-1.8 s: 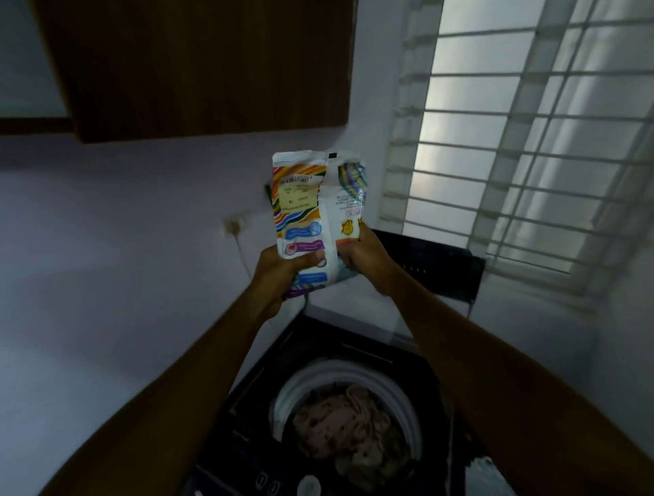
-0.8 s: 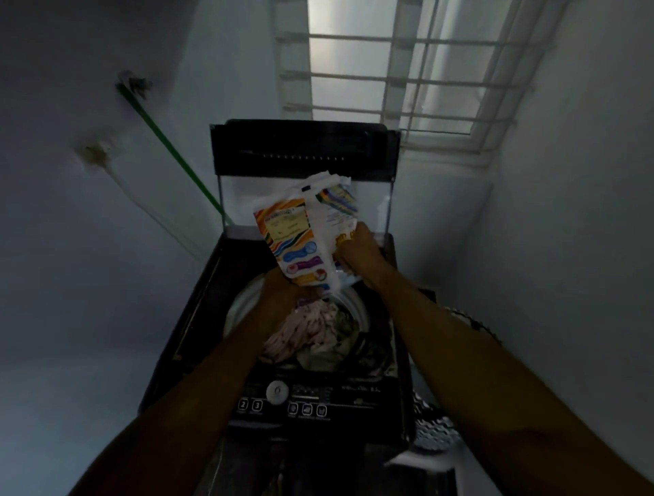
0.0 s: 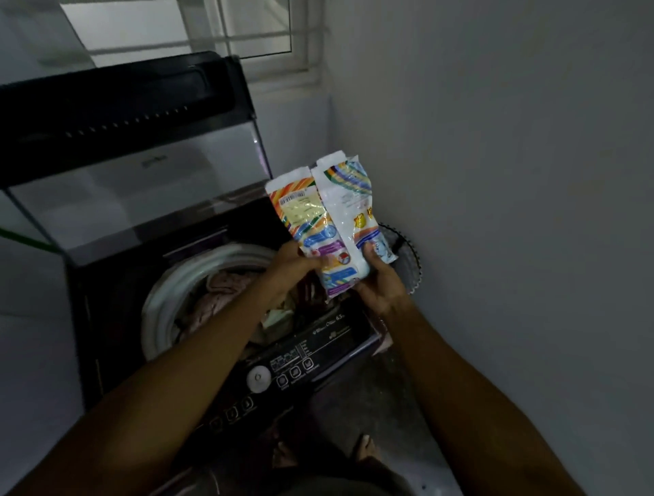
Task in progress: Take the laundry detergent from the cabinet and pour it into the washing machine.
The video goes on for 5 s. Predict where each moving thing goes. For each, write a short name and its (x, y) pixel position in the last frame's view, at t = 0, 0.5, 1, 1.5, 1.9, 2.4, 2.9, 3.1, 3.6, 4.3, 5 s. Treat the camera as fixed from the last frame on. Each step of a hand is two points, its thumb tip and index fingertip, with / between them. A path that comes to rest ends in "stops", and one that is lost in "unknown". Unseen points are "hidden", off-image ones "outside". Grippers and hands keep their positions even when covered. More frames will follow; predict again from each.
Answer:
colorful detergent pouch: (330, 224) (389, 252) (397, 263) (394, 264) (390, 264) (387, 259) (384, 258) (385, 256) (379, 255) (379, 251) (379, 247)
left hand: (335, 262)/(328, 246) (354, 226)/(345, 230) (346, 255)/(335, 248) (339, 262)/(329, 259) (337, 263)/(322, 260) (334, 265)/(320, 260) (331, 268)/(320, 256) (330, 267)/(318, 260) (325, 268)/(314, 236) (325, 263)/(306, 231) (322, 259)/(314, 254)
right hand: (358, 246)/(343, 241) (418, 267)/(411, 253) (423, 270)/(421, 255) (418, 271)/(419, 254) (416, 270)/(417, 252) (412, 262)/(414, 241) (410, 260)/(412, 239) (409, 259)/(410, 237) (406, 258)/(408, 236) (404, 253)/(408, 231) (402, 248)/(407, 227)

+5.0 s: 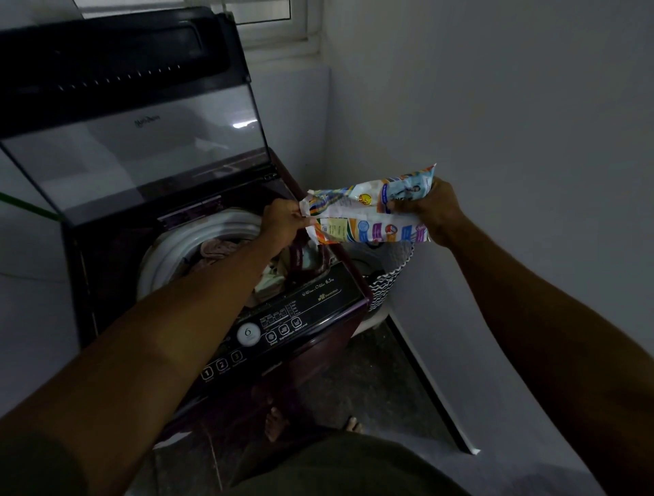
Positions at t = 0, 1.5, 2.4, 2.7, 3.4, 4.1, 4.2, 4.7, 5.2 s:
colorful detergent pouch: (369, 212) (366, 218) (367, 210) (367, 212) (368, 217) (379, 220) (375, 219) (329, 209) (330, 217)
left hand: (314, 224)/(306, 219) (313, 235)/(305, 220) (316, 226)/(308, 212) (316, 229)/(308, 219) (316, 228)/(308, 223) (340, 204)/(331, 196) (345, 194)/(336, 186) (329, 167)/(323, 162) (339, 178)/(336, 170)
right hand: (391, 212)/(397, 192) (391, 216)/(393, 198) (393, 209)/(394, 190) (393, 210)/(395, 192) (394, 212)/(395, 196) (410, 230)/(405, 218) (406, 232)/(399, 219) (343, 238)/(343, 233) (338, 216)/(341, 204)

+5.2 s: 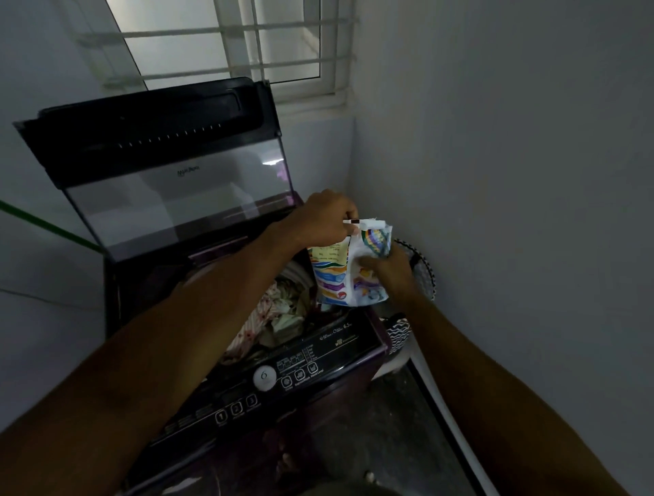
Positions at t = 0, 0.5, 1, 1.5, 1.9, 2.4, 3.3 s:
colorful detergent pouch: (349, 264) (354, 260) (363, 253) (358, 260) (362, 258) (340, 170) outside
left hand: (359, 228)/(356, 220) (329, 237)/(325, 235) (336, 233)/(329, 235) (333, 242)/(328, 241) (341, 241)/(336, 252) (313, 133)/(311, 141) outside
right hand: (357, 262)/(361, 251) (371, 247)/(371, 246) (381, 245)/(380, 241) (374, 250)/(375, 246) (367, 263)/(371, 253) (329, 228)/(328, 196) outside

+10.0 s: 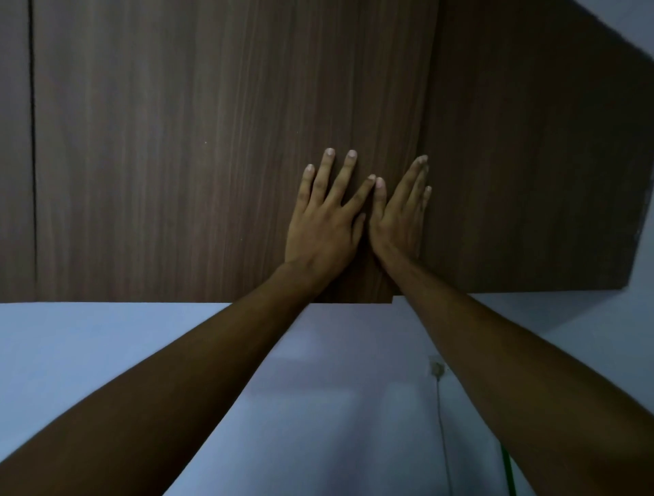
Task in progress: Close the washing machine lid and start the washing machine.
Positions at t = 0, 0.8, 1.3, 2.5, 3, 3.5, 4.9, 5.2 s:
wooden cabinet door: (233, 138) (215, 159) (258, 186) hidden (535, 268) stops
left hand: (366, 212)/(368, 173) (353, 206)/(352, 166) (376, 230)/(368, 198) unknown
right hand: (380, 181)/(420, 163) (365, 174)/(397, 155) (379, 219)/(396, 191) unknown

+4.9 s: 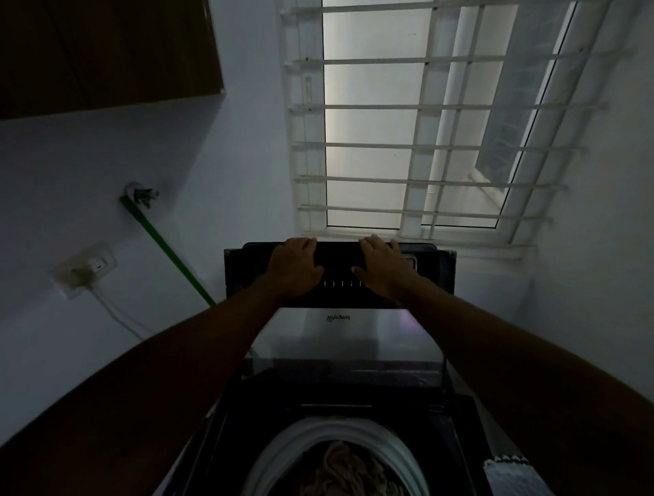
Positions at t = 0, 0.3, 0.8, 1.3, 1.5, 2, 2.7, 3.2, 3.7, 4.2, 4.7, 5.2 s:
black and glass washing machine lid: (339, 316) (340, 320) (343, 343) (341, 382) (336, 400) (333, 451) (330, 494) outside outside outside outside outside
left hand: (323, 263)/(312, 235) (313, 244)/(313, 243) (317, 271)/(313, 265) (310, 325)/(307, 309) (307, 360)/(305, 341) (298, 469)/(304, 442) outside outside outside outside outside (144, 463)/(141, 425)
right hand: (352, 267)/(360, 237) (356, 247)/(360, 247) (338, 267)/(355, 283) (335, 321)/(358, 329) (329, 355)/(358, 360) (301, 490)/(339, 440) outside outside outside outside outside (190, 427)/(182, 414)

